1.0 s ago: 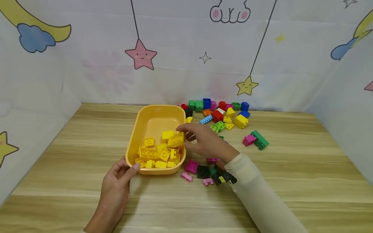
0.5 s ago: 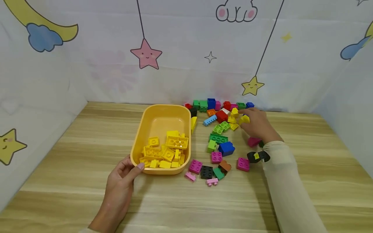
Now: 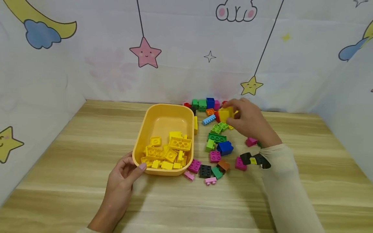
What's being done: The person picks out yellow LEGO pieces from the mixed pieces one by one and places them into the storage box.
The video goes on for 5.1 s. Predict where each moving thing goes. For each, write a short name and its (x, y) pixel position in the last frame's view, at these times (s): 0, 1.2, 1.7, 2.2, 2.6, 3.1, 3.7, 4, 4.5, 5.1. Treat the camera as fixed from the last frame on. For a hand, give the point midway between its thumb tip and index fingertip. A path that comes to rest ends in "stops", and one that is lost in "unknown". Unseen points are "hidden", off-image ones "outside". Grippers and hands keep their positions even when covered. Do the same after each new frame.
large yellow block: (226, 115) (188, 135) (187, 135) (182, 150) stops
small flat yellow brick: (232, 126) (232, 126) (232, 126) (232, 129) (231, 131) (232, 137) (234, 139) (220, 137) (196, 134) (193, 135)
small square yellow brick: (232, 120) (232, 120) (232, 120) (232, 120) (232, 120) (231, 130) (230, 133) (230, 133) hidden hidden
right hand: (220, 117) (185, 135) (183, 134) (202, 123) (229, 127) (226, 129) (228, 130) (226, 129) (192, 132) (190, 134)

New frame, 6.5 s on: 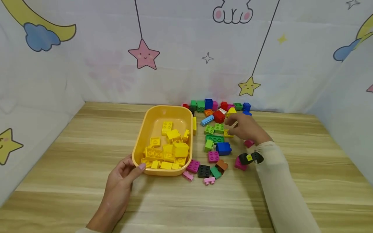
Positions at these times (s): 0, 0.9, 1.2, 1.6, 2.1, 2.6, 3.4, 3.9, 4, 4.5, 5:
small square yellow brick: (228, 133) (189, 135) (188, 136) (188, 137) (173, 120) stops
small yellow block: (231, 112) (231, 112) (231, 112) (231, 112) (231, 112) (231, 114) (188, 124) (184, 127) (183, 127) (178, 123) (178, 123)
long thin yellow piece: (195, 125) (195, 125) (195, 125) (195, 125) (195, 125) (195, 125) (195, 125) (195, 125) (195, 125) (195, 125) (198, 131)
right hand: (222, 128) (189, 135) (187, 136) (186, 136) (202, 120) (226, 114) (184, 124) (180, 128) (180, 128) (184, 121) (194, 135)

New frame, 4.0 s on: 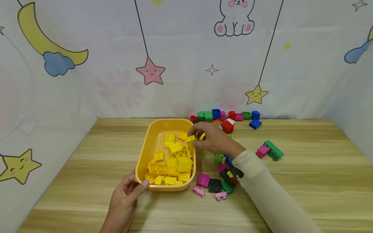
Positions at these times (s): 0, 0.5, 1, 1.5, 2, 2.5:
long thin yellow piece: (202, 137) (202, 137) (205, 144) (196, 135) (192, 137) (189, 138)
right hand: (187, 140) (190, 133) (202, 146) (195, 136) (192, 138) (187, 140)

